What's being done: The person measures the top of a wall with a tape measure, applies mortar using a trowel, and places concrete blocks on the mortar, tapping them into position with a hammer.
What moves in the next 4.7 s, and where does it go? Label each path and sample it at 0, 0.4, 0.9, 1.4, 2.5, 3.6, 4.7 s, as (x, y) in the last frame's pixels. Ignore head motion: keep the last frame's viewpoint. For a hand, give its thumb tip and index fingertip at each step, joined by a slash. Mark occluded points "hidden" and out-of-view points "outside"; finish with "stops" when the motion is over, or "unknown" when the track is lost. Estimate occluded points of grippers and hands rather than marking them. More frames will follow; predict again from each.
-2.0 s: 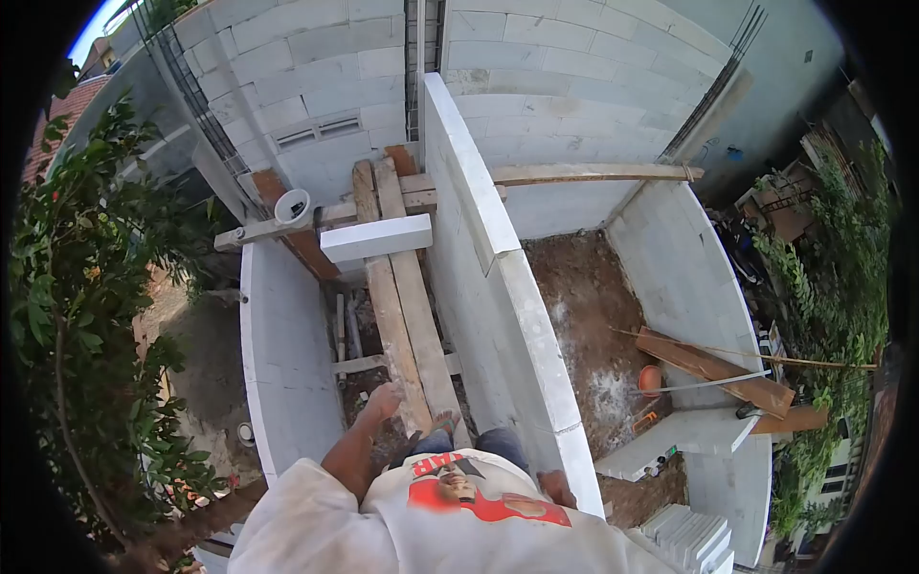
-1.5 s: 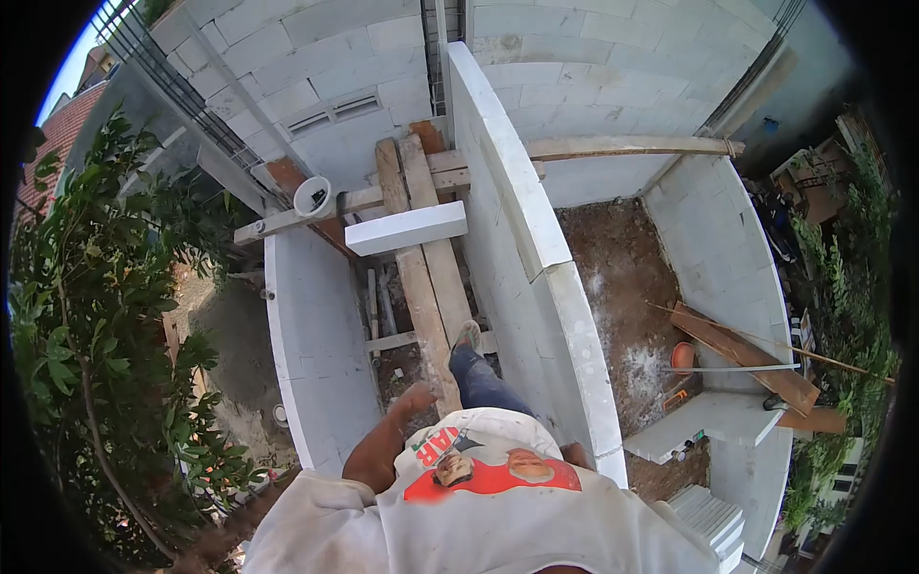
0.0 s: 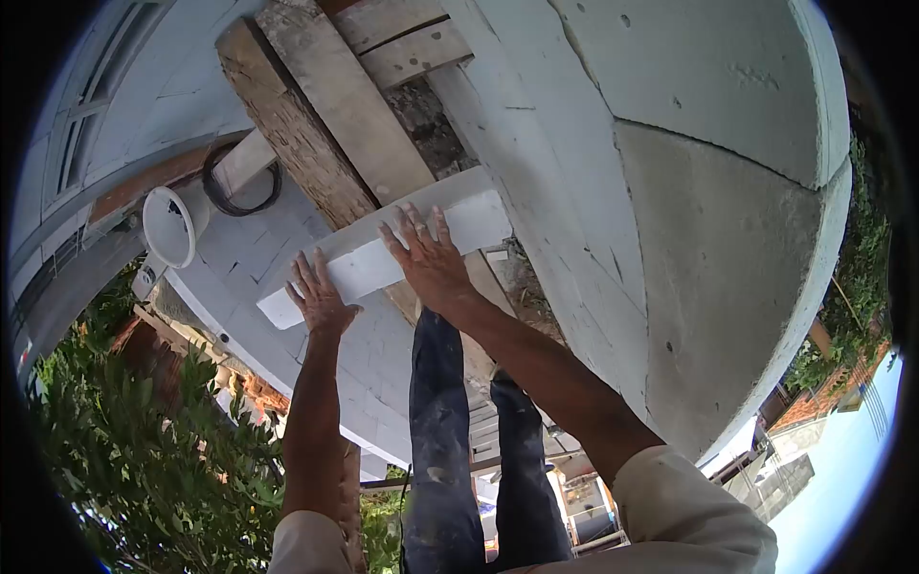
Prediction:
long white concrete block: (385, 250) (388, 253) (514, 452) (601, 557) (621, 562) (664, 534) (650, 505)
left hand: (357, 310)/(315, 251) (331, 297)/(325, 251) (460, 497)/(512, 464) outside/(637, 564) outside/(647, 567) (661, 551)/(676, 546) (648, 520)/(663, 513)
right hand: (404, 258)/(385, 222) (418, 246)/(402, 222) (567, 517)/(593, 479) outside/(627, 573) outside/(628, 572) (658, 551)/(673, 545) (647, 521)/(661, 515)

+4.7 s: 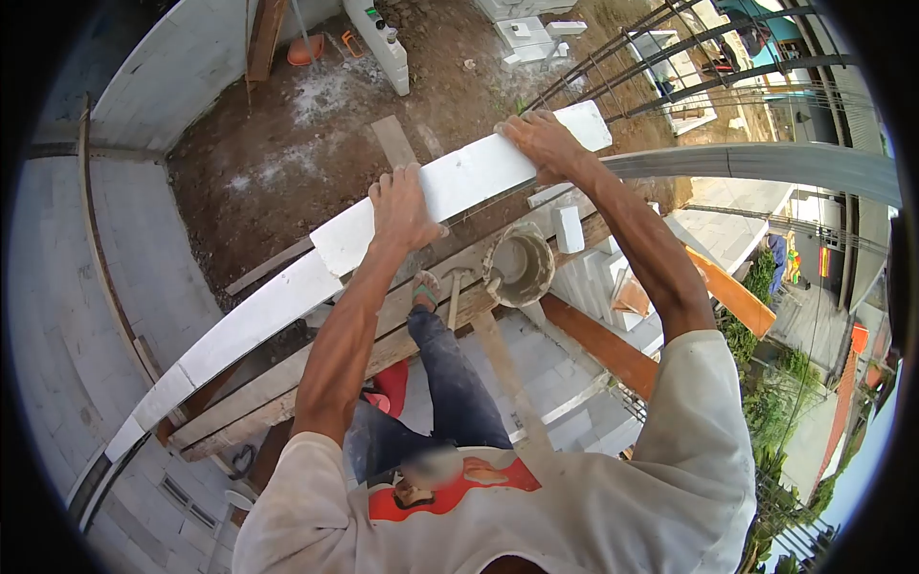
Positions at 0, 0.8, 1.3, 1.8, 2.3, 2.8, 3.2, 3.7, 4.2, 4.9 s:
long white concrete block: (467, 179) (462, 189) (471, 184) (450, 189) (398, 179) (428, 172) (505, 174) (478, 181) (477, 183) (440, 199)
wooden-handled hammer: (455, 296) (455, 296) (455, 296) (455, 296) (455, 296) (458, 295) (475, 345) (556, 213) (546, 206) (494, 279)
left hand: (441, 230)/(416, 170) (443, 232)/(421, 176) (445, 237)/(424, 174) (361, 245)/(356, 225) (355, 245)/(330, 244) (376, 248)/(347, 238) (485, 239)/(479, 163) (468, 214)/(497, 163) (466, 214)/(497, 165) (368, 234)/(367, 190)
right hand: (545, 170)/(502, 129) (526, 184)/(494, 142) (515, 177)/(495, 145) (444, 350)/(452, 359) (453, 301)/(463, 298) (454, 298)/(462, 303) (472, 349)/(473, 355) (537, 243)/(568, 215) (541, 236)/(564, 201) (484, 312)/(507, 280)

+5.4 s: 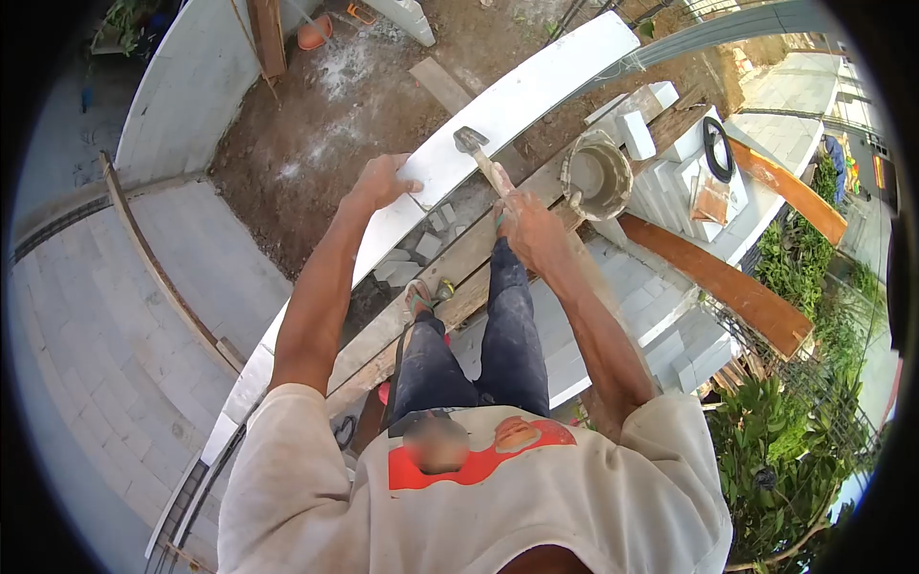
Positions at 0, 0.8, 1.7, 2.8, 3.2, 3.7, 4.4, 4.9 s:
long white concrete block: (503, 115) (517, 102) (515, 96) (520, 65) stops
wooden-handled hammer: (494, 175) (601, 100) (583, 111) (606, 302) (593, 399) (576, 362) (665, 241) (632, 160)
left hand: (415, 185)/(415, 158) (515, 117)/(514, 78) (520, 116)/(523, 78) (515, 119)/(515, 74) (537, 252)/(549, 204) (509, 310)/(483, 297) (575, 232)/(567, 203) (589, 162)/(587, 164)
right hand: (515, 214)/(500, 171) (590, 133)/(625, 88) (596, 151)/(593, 105) (595, 318)/(594, 318) (583, 407)/(578, 411) (561, 376)/(560, 377) (663, 246)/(658, 254) (641, 182)/(644, 173)

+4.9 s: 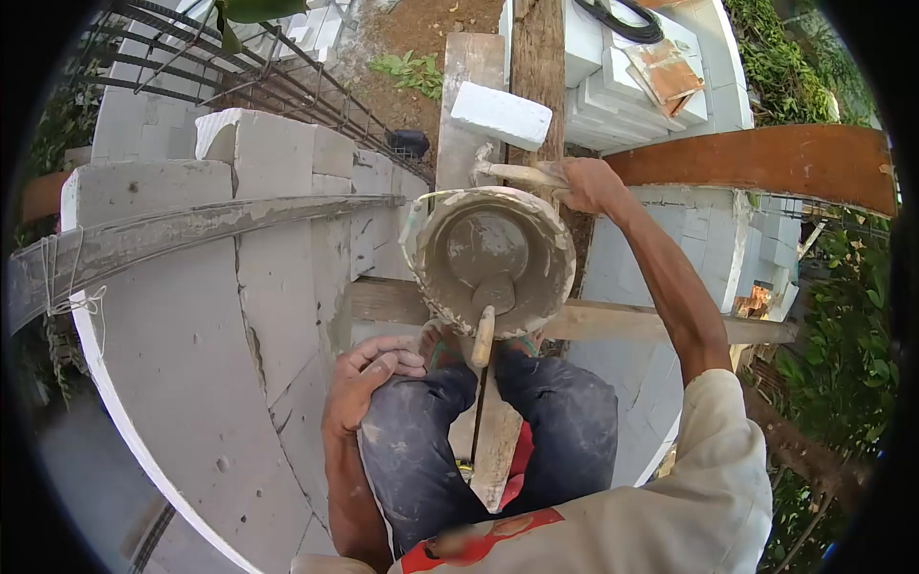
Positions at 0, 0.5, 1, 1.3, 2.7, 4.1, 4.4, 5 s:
wooden-handled hammer: (520, 174) (543, 213) stops
wooden-handled mortar trowel: (490, 311) (490, 311) (485, 323) (518, 289) (529, 294) (181, 123) (529, 239) (538, 271)
left hand: (396, 357)/(410, 342) (375, 249)/(380, 240) (390, 243)/(411, 245) (401, 239)/(419, 248) (422, 235)/(437, 241) (366, 328)/(388, 318) (340, 328)/(392, 313) (403, 395)/(389, 362)
right hand: (564, 197)/(557, 174) (539, 192)/(527, 170) (468, 318)/(496, 312) (519, 308)/(525, 290) (542, 321)/(551, 311) (310, 233)/(286, 190) (581, 292)/(575, 261) (518, 147)/(521, 89)

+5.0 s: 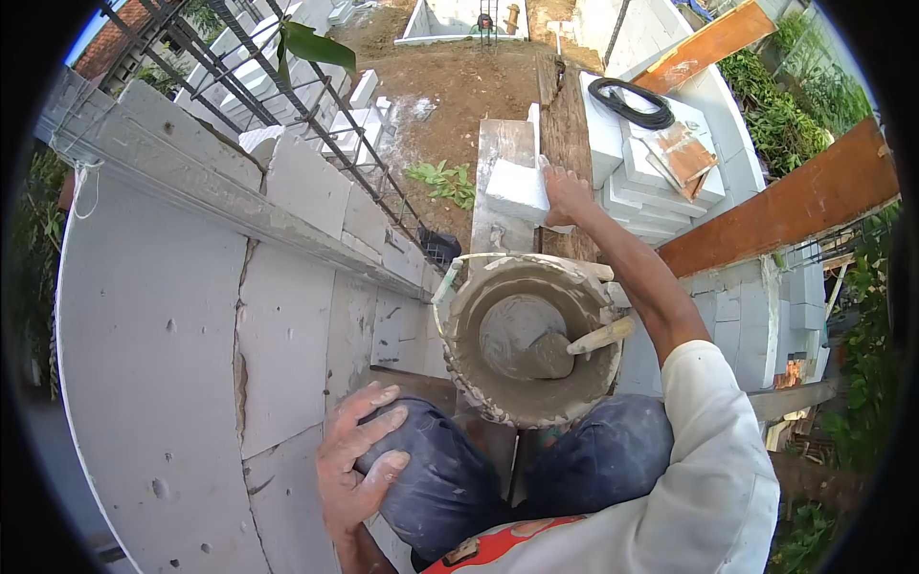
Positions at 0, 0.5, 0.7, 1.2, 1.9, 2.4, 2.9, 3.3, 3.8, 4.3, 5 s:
wooden-handled hammer: (582, 267) (582, 267) (582, 267) (582, 267) (582, 267) (541, 259) (578, 236) (751, 386) (748, 560) (750, 563) (732, 565)
small cut white concrete block: (528, 194) (522, 161) (501, 196) (434, 223) (514, 181) (451, 209) (493, 268) hidden hidden (146, 30) (171, 55)
left hand: (411, 457)/(398, 414) (464, 320)/(363, 211) (490, 314)/(345, 171) (443, 308)/(325, 203) (474, 273)/(392, 184) (443, 250)/(376, 188) (450, 269)/(402, 257) unknown
right hand: (548, 225)/(548, 166) (564, 202)/(584, 104) (572, 217)/(575, 166) (572, 222)/(590, 119) (604, 156)/(562, 129) (557, 274)/(546, 243) (601, 251)/(603, 235) (772, 394)/(767, 401) (776, 570)/outside unknown

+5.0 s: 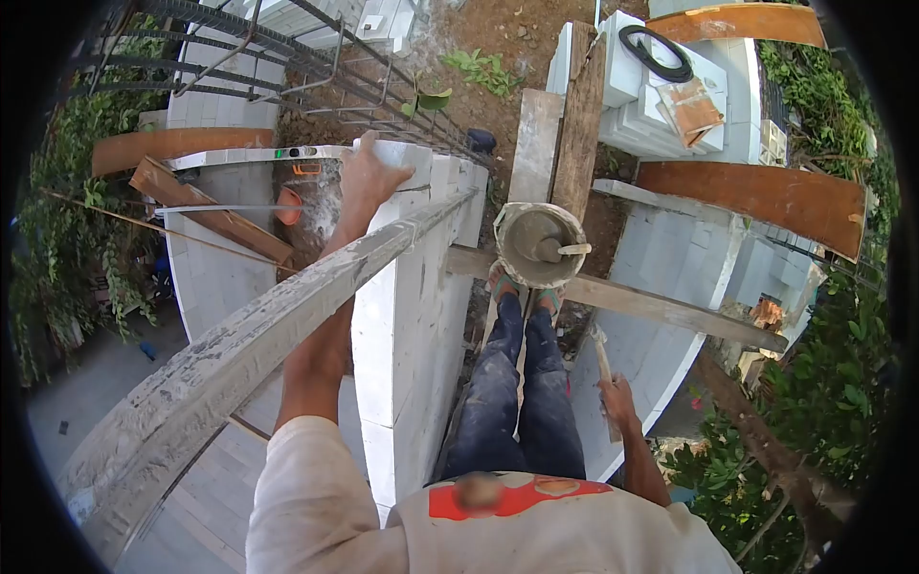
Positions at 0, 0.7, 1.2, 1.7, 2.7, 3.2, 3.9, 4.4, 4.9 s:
wooden-handled hammer: (605, 373) (531, 260) (449, 187) (422, 180) (455, 212) (429, 181) (410, 185) (466, 219) (588, 334)
left hand: (410, 171)/(372, 132) (386, 172)/(370, 128) (383, 178)/(353, 132) (379, 178)/(355, 138) (383, 178)/(354, 136) (369, 181)/(352, 145) (362, 177)/(359, 164) (365, 181)/(358, 164) (447, 367)/(443, 375)
right hand: (600, 384)/(604, 384) (535, 286)/(542, 254) (473, 226)/(461, 176) (469, 213)/(422, 174) (448, 208)/(451, 201) (464, 231)/(438, 180) (458, 218)/(408, 176) (491, 253)/(482, 200) (578, 352)/(580, 347)

